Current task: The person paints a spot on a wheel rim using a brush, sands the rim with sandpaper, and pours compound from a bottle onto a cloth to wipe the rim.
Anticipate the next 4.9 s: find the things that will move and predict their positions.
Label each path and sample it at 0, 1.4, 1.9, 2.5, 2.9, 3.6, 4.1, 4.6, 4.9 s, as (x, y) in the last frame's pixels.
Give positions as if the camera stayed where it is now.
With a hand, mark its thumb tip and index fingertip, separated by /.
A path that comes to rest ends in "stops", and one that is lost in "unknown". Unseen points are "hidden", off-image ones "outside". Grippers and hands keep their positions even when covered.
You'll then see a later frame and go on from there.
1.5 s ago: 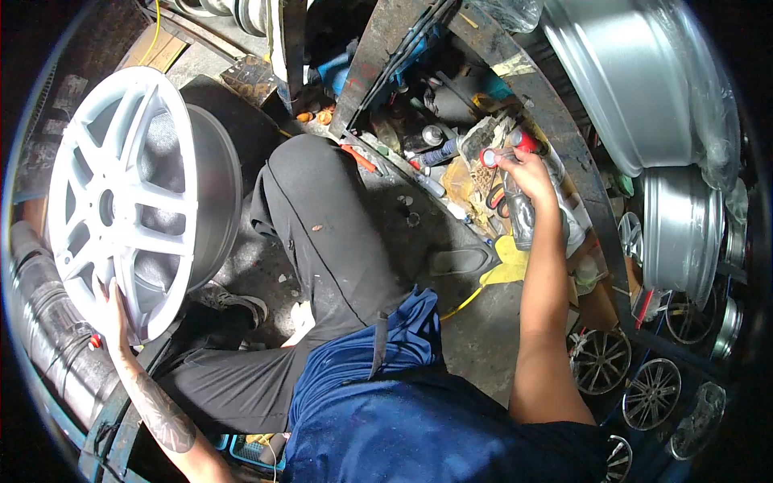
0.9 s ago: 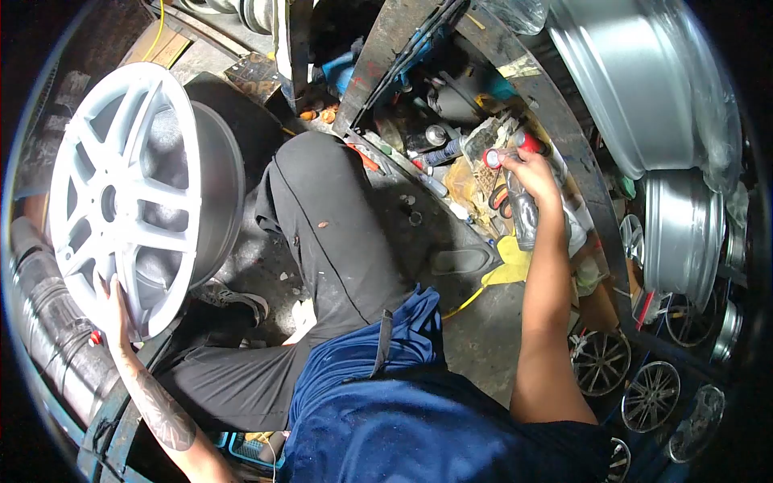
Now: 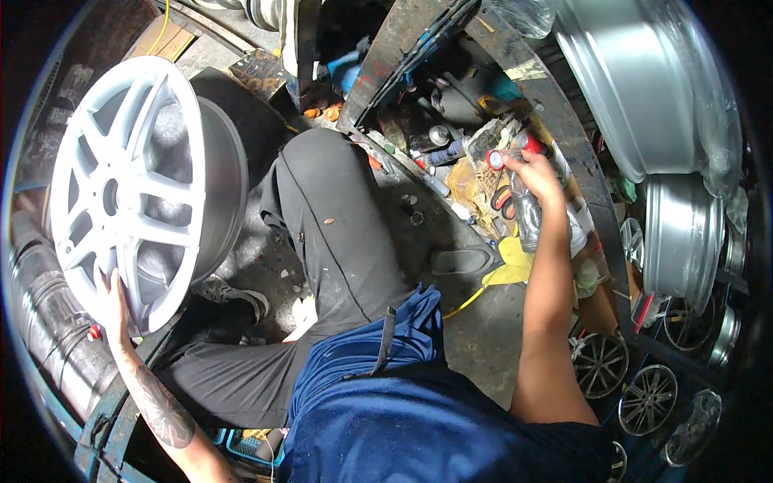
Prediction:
clear plastic bottle with orange cap: (527, 215) (454, 154) (428, 136) hidden hidden hidden hidden hidden hidden
small red cap of paint: (495, 159) (495, 159) (495, 159) (495, 159) (492, 158) (333, 288) (246, 324) (239, 333) (238, 329)
thin brown paintbrush: hidden hidden (511, 174) (511, 174) (469, 199) (333, 280) (288, 317) (255, 359) (275, 373)
left hand: (113, 272)/(96, 259) (112, 275)/(95, 261) (111, 272)/(95, 259) (112, 274)/(96, 261) (112, 273)/(93, 259) (284, 295)/(290, 243) (190, 354)/(207, 312) (190, 367)/(199, 328) (194, 370)/(199, 328)
right hand: (503, 159)/(508, 155) (464, 133)/(486, 116) (430, 131)/(448, 113) (508, 134)/(516, 138) (501, 152)/(517, 146) (317, 318)/(308, 268) (288, 347)/(267, 357) (242, 399)/(231, 379) (231, 381)/(215, 373)

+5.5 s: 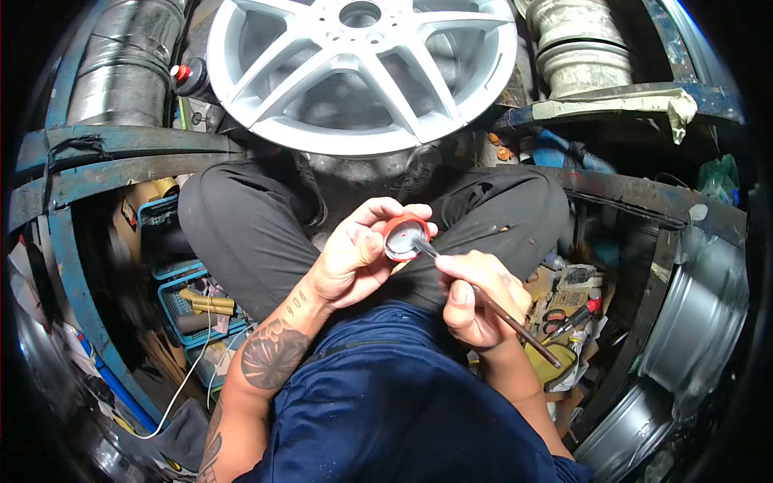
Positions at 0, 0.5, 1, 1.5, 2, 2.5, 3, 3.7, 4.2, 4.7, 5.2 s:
small red cap of paint: (406, 237) (410, 242) (413, 245) (412, 246) (417, 251) (410, 248) (423, 254) (421, 251) (418, 251) (423, 252) (431, 256)
thin brown paintbrush: (488, 302) (495, 281) (499, 292) (481, 290) (494, 288) (477, 294) (493, 274) (496, 297) (499, 293) (496, 290) (518, 271)
left hand: (369, 237)/(398, 205) (375, 240)/(411, 212) (382, 230)/(421, 215) (377, 227)/(423, 216) (384, 234)/(425, 222) (372, 235)/(415, 216) (394, 255)/(421, 226) (398, 256)/(420, 220) (391, 254)/(417, 216) (397, 255)/(418, 209) (407, 255)/(426, 211)
right hand: (450, 272)/(439, 259) (454, 262)/(445, 250) (448, 270)/(440, 253) (438, 275)/(431, 260) (451, 280)/(444, 267) (448, 277)/(429, 261) (460, 272)/(450, 263) (454, 279)/(456, 261) (452, 273)/(454, 257) (443, 281)/(445, 265) (480, 261)/(475, 257)

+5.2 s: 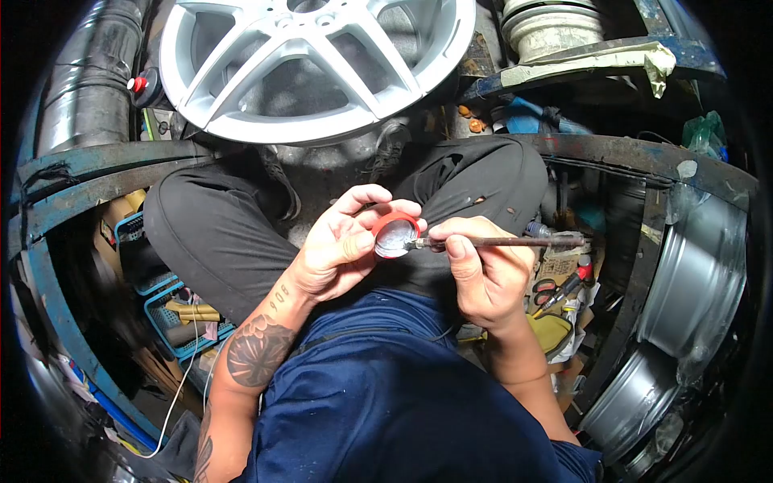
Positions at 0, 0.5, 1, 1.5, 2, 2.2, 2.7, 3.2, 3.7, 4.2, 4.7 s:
small red cap of paint: (395, 235) (400, 236) (404, 239) (462, 268) (548, 277) (557, 257) (556, 250) (552, 253) (561, 248) stops
thin brown paintbrush: (493, 243) (490, 269) (492, 268) (541, 257) (568, 282) (575, 264) (574, 254) (575, 242) (580, 260) (578, 248) (570, 254)
left hand: (366, 236)/(385, 188) (375, 239)/(396, 194) (382, 246)/(396, 198) (459, 255)/(472, 226) (556, 271)/(555, 271) (538, 266)/(538, 266) (539, 284)/(538, 279) (533, 289)/(534, 284) stops
right hand: (446, 235)/(440, 231) (444, 258)/(435, 249) (447, 255)/(444, 244) (504, 268)/(503, 241) (571, 275)/(565, 273) (576, 258)/(572, 258) (576, 245)/(572, 247) (566, 239)/(565, 239) (578, 251)/(576, 256) (577, 238)/(574, 243) (577, 248)/(571, 251)

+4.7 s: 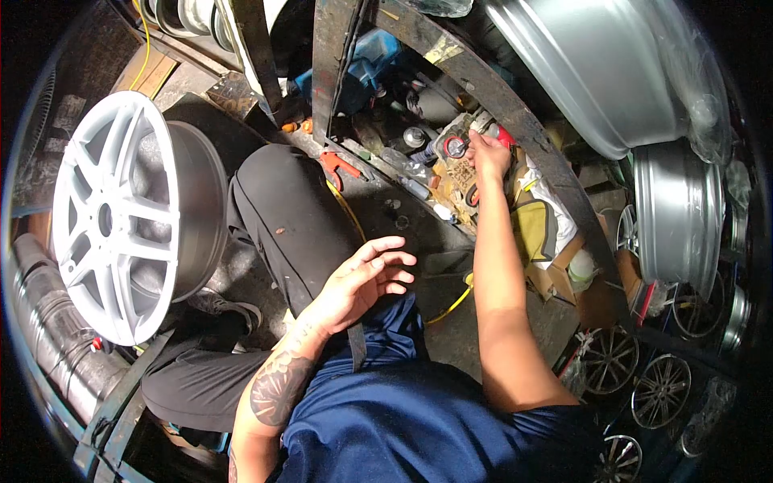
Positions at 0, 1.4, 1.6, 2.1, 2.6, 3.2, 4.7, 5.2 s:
silver twin-spoke wheel rim: (123, 217) (123, 217) (123, 217) (123, 217) (123, 218) (152, 225) (132, 230) (158, 247)
left hand: (378, 259)/(402, 240) (228, 341)/(237, 327) (172, 391)/(186, 394) (81, 322)/(82, 318) (81, 251)/(90, 275) (181, 355)/(164, 334) (115, 290)/(109, 295) (183, 302)/(177, 311)
right hand: (471, 130)/(472, 137) (289, 225)/(297, 184) (253, 278)/(248, 214) (131, 231)/(114, 204) (153, 204)/(145, 183) (111, 160)/(102, 166) (96, 176)/(92, 174) (103, 240)/(101, 237)

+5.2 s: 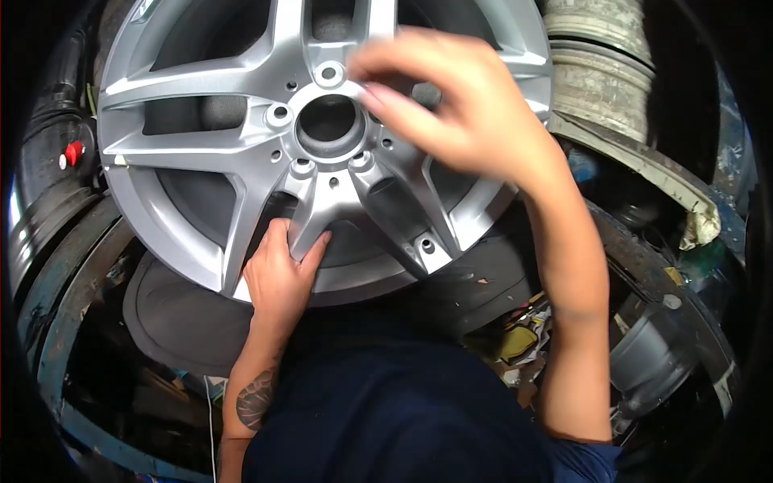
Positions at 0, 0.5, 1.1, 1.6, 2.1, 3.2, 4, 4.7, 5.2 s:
gray sandpaper piece: hidden hidden hidden hidden hidden (244, 410) (257, 427) hidden hidden
black bottle with red cap: (144, 304) (144, 304) (144, 304) (144, 304) (144, 304) (144, 304) (144, 304) (144, 304) (136, 320)
left hand: (320, 237)/(291, 232) (333, 246)/(304, 236) (320, 244)/(289, 226) (162, 369)/(160, 364) (168, 325)/(170, 325) (256, 426)/(236, 407) (230, 441)/(222, 428) (151, 314)/(154, 311) (141, 303)/(143, 314)
right hand: (379, 98)/(362, 71) (441, 277)/(425, 241) (461, 286)/(433, 253) (435, 297)/(430, 270) (399, 287)/(417, 261) (259, 417)/(237, 392) (283, 408)/(269, 394) (278, 389)/(271, 388) (280, 384)/(270, 386)

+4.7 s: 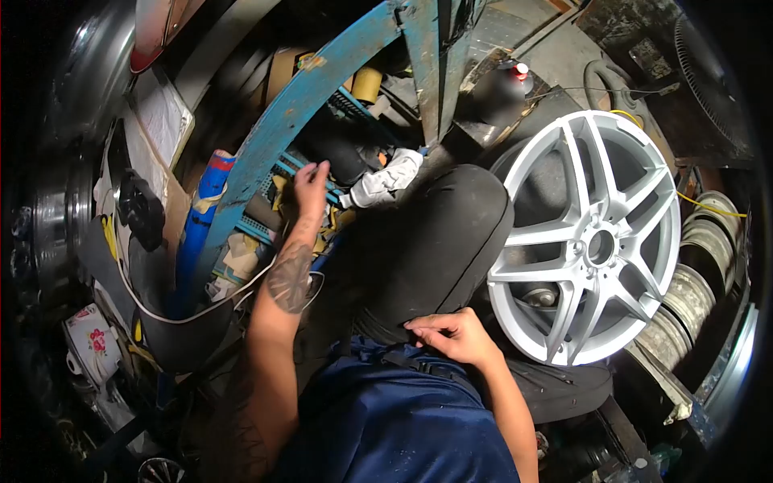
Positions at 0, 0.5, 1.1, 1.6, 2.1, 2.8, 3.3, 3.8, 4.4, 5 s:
black bottle with red cap: (337, 155) (324, 147) (275, 195) stops
white cloth: (385, 179) (385, 179) (385, 179) (385, 179) (392, 177) (369, 142) (403, 147) stops
left hand: (323, 164)/(315, 167) (341, 149)/(312, 153) (272, 189)/(259, 204) (289, 190)/(296, 210) (375, 209)/(366, 180) (336, 151)/(326, 134) (406, 154)/(400, 143) (344, 158)/(339, 150) (354, 153)/(343, 154) (331, 140)/(323, 146)

